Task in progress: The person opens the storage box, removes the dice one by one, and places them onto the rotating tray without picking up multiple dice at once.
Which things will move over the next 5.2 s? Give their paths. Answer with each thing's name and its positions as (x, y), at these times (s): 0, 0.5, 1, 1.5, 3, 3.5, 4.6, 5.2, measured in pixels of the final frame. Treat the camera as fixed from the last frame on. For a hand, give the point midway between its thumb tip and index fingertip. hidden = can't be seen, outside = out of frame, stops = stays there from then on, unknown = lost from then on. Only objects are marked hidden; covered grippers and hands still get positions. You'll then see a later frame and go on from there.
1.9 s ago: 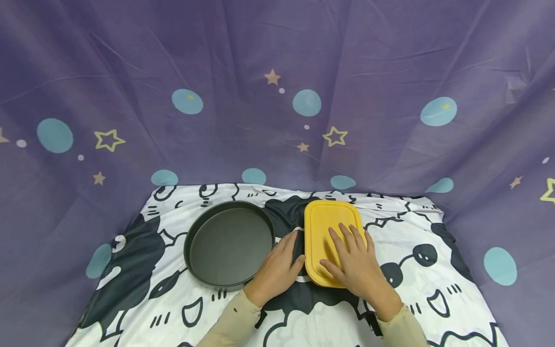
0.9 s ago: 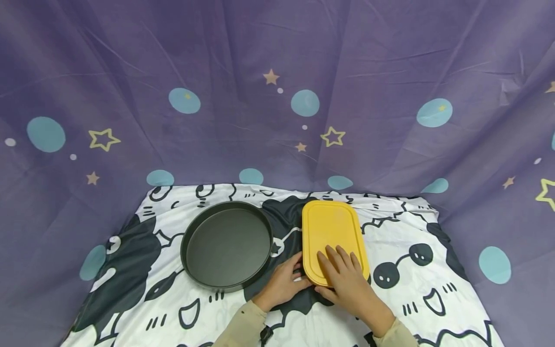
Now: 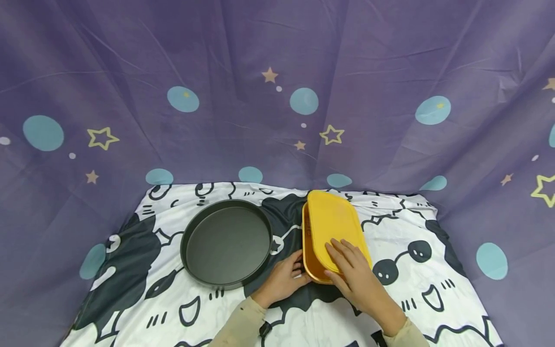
yellow plastic lid: (337, 231) (385, 221) (399, 245) (393, 254) stops
small white die: hidden hidden hidden hidden hidden hidden (324, 216) (318, 205)
left hand: (303, 261) (301, 262) (300, 262) (299, 262) (199, 242) (172, 250) stops
right hand: (320, 258) (402, 233) (429, 257) (435, 272) (337, 193) (319, 202) (319, 217) (312, 207)

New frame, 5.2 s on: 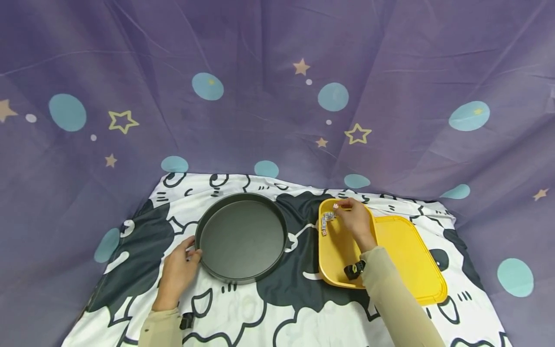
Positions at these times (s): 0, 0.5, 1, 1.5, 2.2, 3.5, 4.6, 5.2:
small white die: (336, 205) (298, 195) (250, 199) (241, 209) (240, 217) stops
small white die: hidden hidden hidden hidden hidden (335, 216) (329, 202) (274, 191)
right hand: (330, 207) (292, 197) (244, 201) (233, 210) (292, 192) (331, 216) (323, 203) (268, 193)

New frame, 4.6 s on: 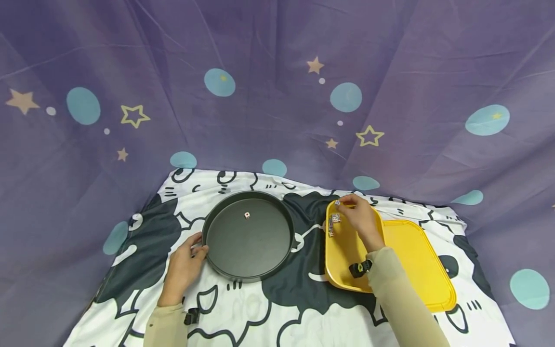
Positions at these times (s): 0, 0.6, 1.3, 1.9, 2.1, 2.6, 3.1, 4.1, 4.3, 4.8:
small white die: (337, 203) (282, 190) (247, 204) (256, 205) stops
small white die: hidden hidden hidden hidden hidden hidden (339, 218) (338, 214) (335, 210) (297, 200)
right hand: (331, 204) (277, 192) (241, 206) (266, 194) (293, 190) (332, 203) (336, 219) (332, 217) (329, 212) (290, 201)

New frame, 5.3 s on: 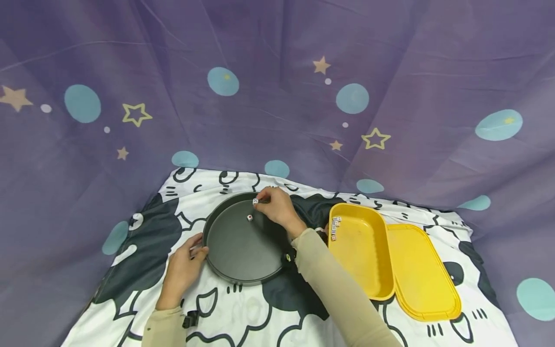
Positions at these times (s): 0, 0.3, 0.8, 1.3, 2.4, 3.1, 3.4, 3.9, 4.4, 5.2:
small white die: (255, 201) (251, 205) (264, 216) stops
small white die: hidden hidden hidden hidden (340, 222) (341, 215) (337, 208) (300, 197) (255, 199) (250, 205)
right hand: (249, 202) (244, 207) (257, 200) (319, 197) (336, 222) (336, 217) (332, 211) (294, 199) (250, 200) (257, 199)

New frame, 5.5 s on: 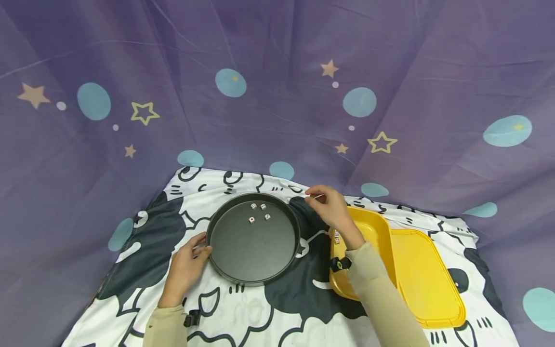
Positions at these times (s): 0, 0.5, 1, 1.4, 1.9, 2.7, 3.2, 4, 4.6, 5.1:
small white die: hidden hidden (340, 225) (341, 225) (342, 219) (294, 198) (256, 199) (238, 216) stops
right hand: (300, 197) (339, 214) (337, 227) (337, 227) (337, 222) (287, 200) (251, 201) (277, 196) (338, 212) (335, 223)

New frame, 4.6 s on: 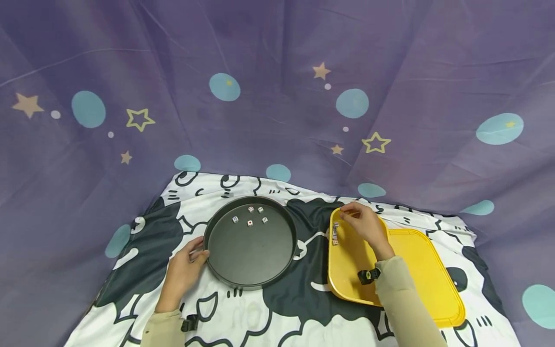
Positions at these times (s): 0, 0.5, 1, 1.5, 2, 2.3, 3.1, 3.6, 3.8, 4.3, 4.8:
small white die: (336, 224) (336, 224) (337, 224) (340, 217) (315, 204) (286, 199) (249, 210) (254, 216) stops
right hand: (334, 213) (333, 224) (332, 225) (334, 219) (309, 206) (281, 201) (244, 208) (291, 197) (317, 202) (336, 222) (331, 228)

